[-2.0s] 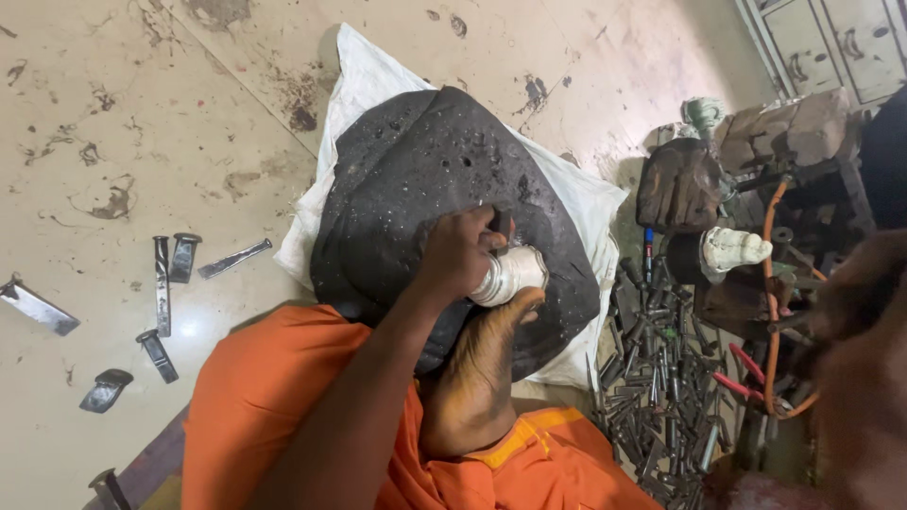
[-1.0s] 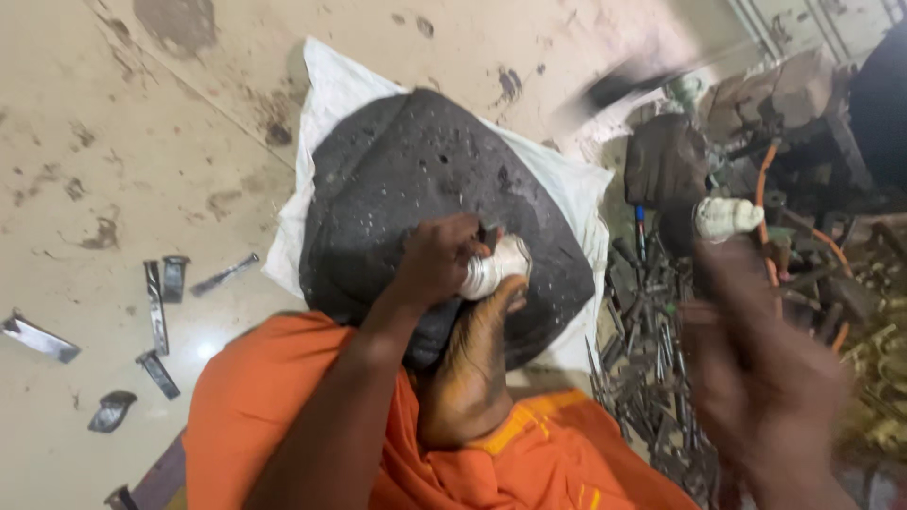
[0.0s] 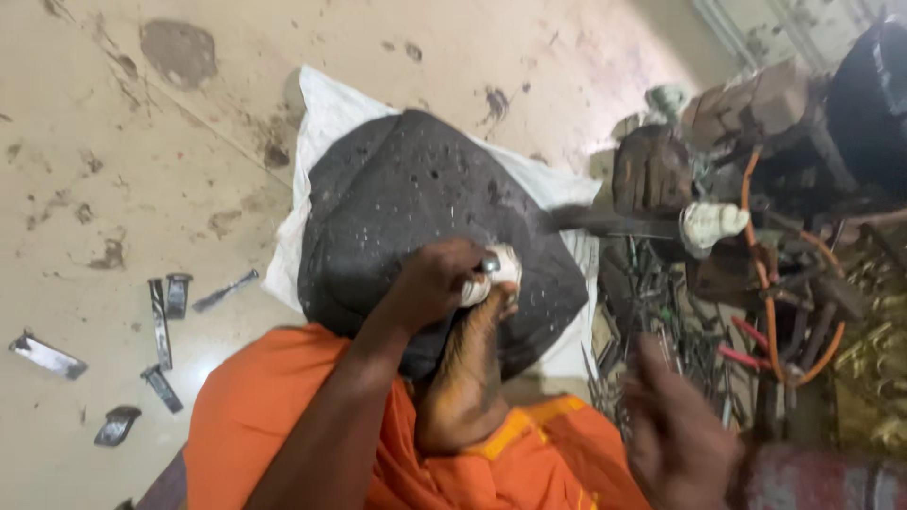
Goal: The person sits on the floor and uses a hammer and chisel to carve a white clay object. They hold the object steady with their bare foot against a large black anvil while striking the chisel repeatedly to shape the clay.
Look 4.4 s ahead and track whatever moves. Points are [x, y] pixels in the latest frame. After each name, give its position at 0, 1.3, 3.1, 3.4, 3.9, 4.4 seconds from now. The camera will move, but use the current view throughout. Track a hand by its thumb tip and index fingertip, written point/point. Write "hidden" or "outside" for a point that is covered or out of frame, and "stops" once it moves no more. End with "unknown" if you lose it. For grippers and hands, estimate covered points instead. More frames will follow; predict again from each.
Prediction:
short steel chisel: [486, 265] [459, 261] hidden [364, 262] [354, 265] [341, 239]
hammer with dark handle: [635, 269] [577, 344] [820, 329] stops
hammer with brown and black handle: [818, 333] hidden [840, 306] [738, 379] [692, 374] [581, 334]
left hand: [480, 275]/[486, 256] [440, 270]/[471, 248] unknown
right hand: [622, 396]/[628, 355] [645, 418]/[666, 388] [818, 315]/[809, 305] [806, 357]/[777, 363] [666, 361]/[667, 361] [586, 357]/[576, 350]

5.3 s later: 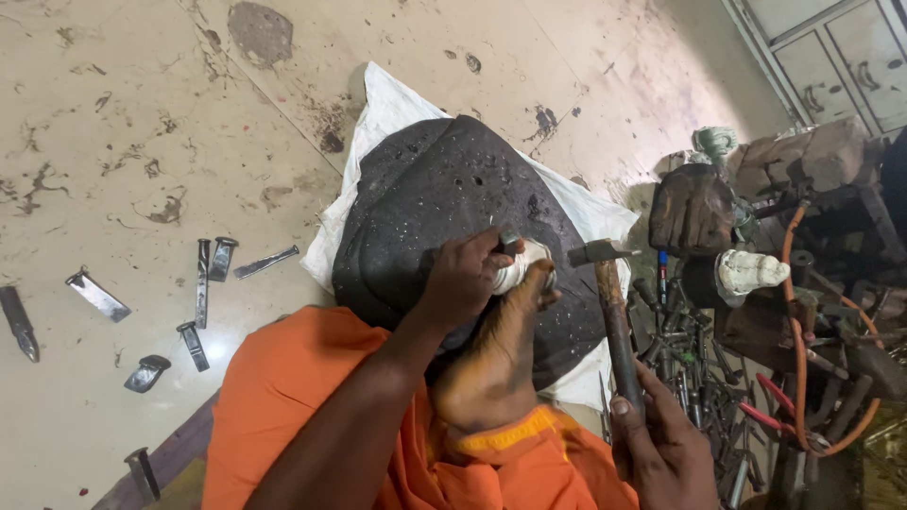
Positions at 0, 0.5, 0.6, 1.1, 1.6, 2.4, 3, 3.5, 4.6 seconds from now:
short steel chisel: [509, 245] [501, 218] [502, 221] [511, 230] [513, 229] [516, 238] [521, 248] [525, 255] [490, 217]
hammer with brown and black handle: [616, 326] [639, 307] [636, 303] [724, 192] [613, 223] [597, 266] [760, 359] [627, 300] [721, 369]
left hand: [505, 253]/[515, 245] [508, 230]/[509, 217] [508, 229]/[511, 217] [504, 232]/[506, 222] [521, 239]/[518, 220] [521, 247]/[524, 236] [519, 256]/[512, 249] [521, 263]/[529, 244] [491, 222]/[505, 219]
right hand: [620, 401]/[630, 372] [642, 389]/[653, 358] [643, 383]/[653, 349] [693, 328]/[724, 265] [652, 336]/[667, 276] [661, 366]/[664, 330] [649, 399]/[655, 370] [639, 413]/[642, 390] [650, 417]/[703, 392]

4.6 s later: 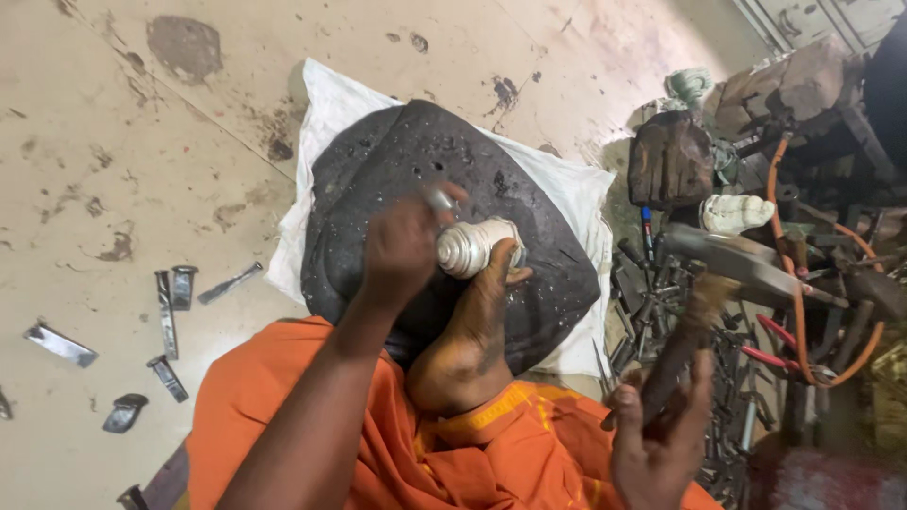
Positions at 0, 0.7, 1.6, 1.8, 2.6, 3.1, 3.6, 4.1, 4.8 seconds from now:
white carved workpiece: [479, 246] [479, 246] [479, 246] [479, 246] [479, 246] [479, 246] [479, 246] [483, 246] [497, 256]
short steel chisel: [441, 205] [467, 199] [475, 219] [477, 224] [480, 239] [489, 255] [436, 207] [439, 207] [452, 223]
hammer with brown and black handle: [694, 326] [742, 147] [754, 243] [690, 206] [783, 412] [552, 313] [681, 312] [548, 182] [509, 152]
left hand: [442, 210]/[456, 205] [460, 214]/[470, 208] [472, 229]/[480, 221] [476, 232]/[484, 214] [481, 246]/[487, 235] [479, 260]/[495, 246] [447, 215]/[454, 206] [448, 212]/[448, 209] [462, 228]/[462, 227]
right hand: [629, 383]/[679, 351] [680, 277]/[709, 216] [635, 315]/[669, 251] [620, 345]/[629, 292] [627, 397]/[645, 365] [600, 396]/[606, 358] [601, 337]/[602, 339] [512, 230]/[507, 209] [502, 205]/[507, 191]

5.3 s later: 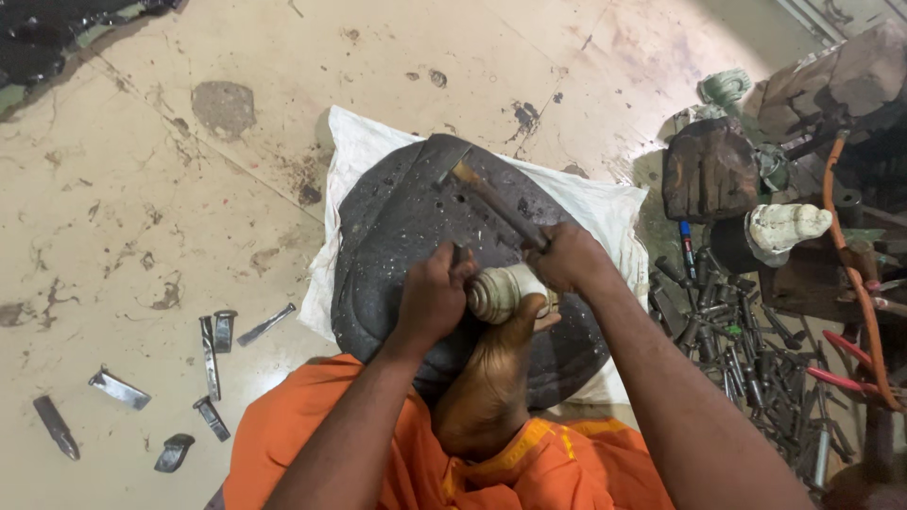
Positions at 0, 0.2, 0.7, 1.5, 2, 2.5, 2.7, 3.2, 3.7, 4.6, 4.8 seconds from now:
short steel chisel: [459, 256] [437, 230] [471, 244] [477, 249] [482, 257] [483, 258] [487, 262] [486, 262] [492, 273] [502, 288] [441, 231]
hammer with brown and black handle: [499, 203] [517, 194] [592, 205] [527, 101] [560, 222] [841, 144] [578, 257] [849, 232] [587, 293] [584, 342] [700, 323]
left hand: [470, 255]/[466, 252] [452, 240]/[456, 223] [487, 257]/[487, 241] [487, 257]/[490, 245] [485, 261]/[491, 254] [483, 265]/[493, 259] [483, 265]/[495, 257] [489, 268]/[499, 261] [499, 278]/[503, 268] [495, 304]/[502, 287] [465, 247]/[460, 243]
right hand: [500, 243]/[509, 241] [508, 237]/[512, 237] [605, 276]/[612, 223] [610, 245]/[597, 173] [655, 300]/[634, 246] [716, 337]/[708, 286] [674, 358]/[658, 302] [699, 381]/[709, 334] [669, 410]/[668, 368] [641, 432]/[653, 396] [659, 414]/[712, 374]

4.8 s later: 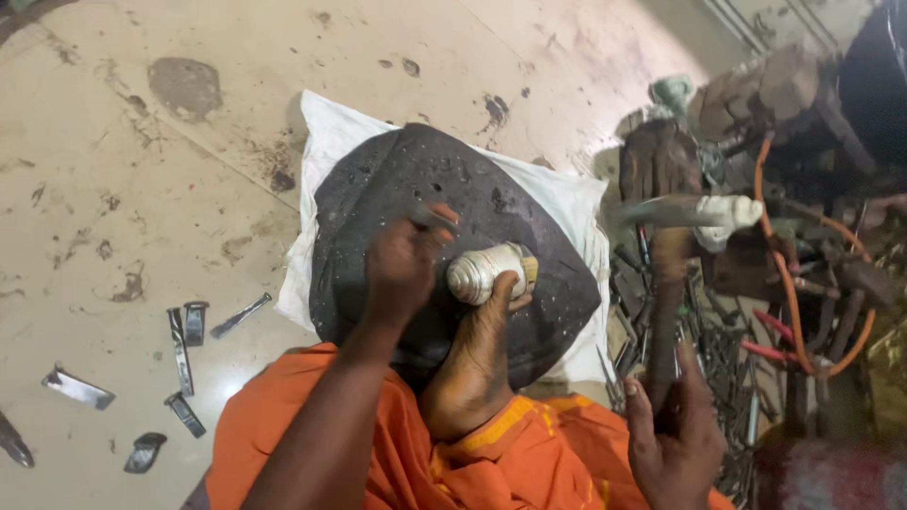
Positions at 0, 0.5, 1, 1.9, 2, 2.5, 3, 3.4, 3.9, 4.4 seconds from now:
short steel chisel: [427, 217] [455, 229] [463, 231] [479, 254] [483, 255] [489, 268] [494, 282] [444, 233] [444, 234] [440, 242]
hammer with brown and black handle: [666, 297] [584, 212] [699, 93] [551, 274] [668, 237] [562, 319] [670, 360] [664, 304] [543, 204] [503, 201]
left hand: [450, 233]/[445, 228] [467, 235]/[473, 226] [470, 239]/[474, 233] [478, 260]/[487, 246] [488, 268]/[490, 246] [490, 278]/[495, 261] [491, 288]/[502, 278] [458, 244]/[456, 235] [457, 238]/[451, 234] [454, 244]/[445, 244]
right hand: [632, 381]/[677, 342] [619, 292]/[632, 229] [622, 234]/[626, 169] [618, 359]/[613, 302] [656, 358]/[663, 307] [618, 375]/[628, 334] [628, 393]/[632, 371] [604, 332]/[615, 317] [517, 241]/[514, 230] [494, 231]/[515, 247]

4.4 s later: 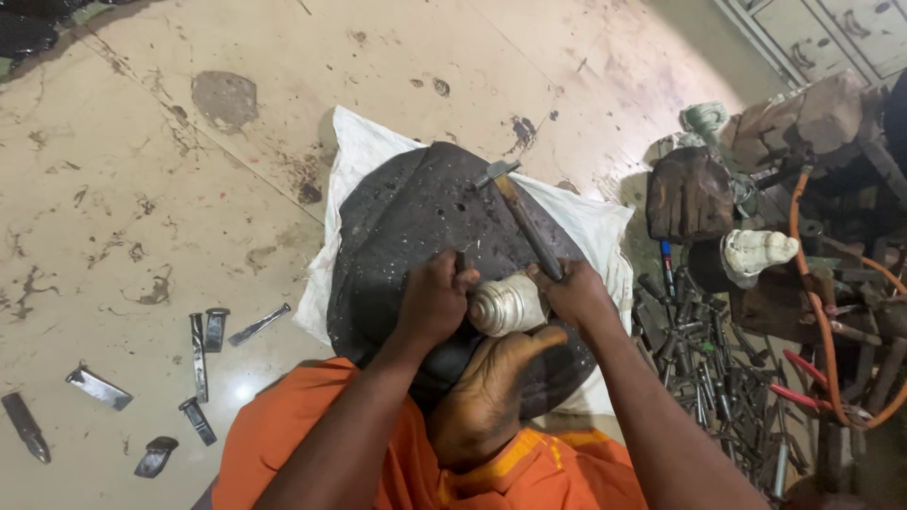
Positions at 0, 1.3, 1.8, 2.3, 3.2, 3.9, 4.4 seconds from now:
short steel chisel: [461, 264] [475, 256] [473, 254] [480, 258] [485, 257] [492, 266] [498, 276]
hammer with brown and black handle: [527, 227] [549, 198] [511, 139] [522, 230] [772, 147] [768, 218] [576, 329]
left hand: [475, 267]/[466, 266] [483, 271]/[488, 260] [484, 267]/[487, 260] [488, 270]/[491, 260] [489, 273]/[496, 268] [499, 283]/[502, 274] [499, 295]/[505, 280]
right hand: [516, 257]/[537, 274] [603, 280]/[600, 232] [601, 213]/[574, 160] [613, 249]/[600, 209] [678, 329]/[668, 277] [722, 389]/[732, 337] [661, 420]/[675, 374]

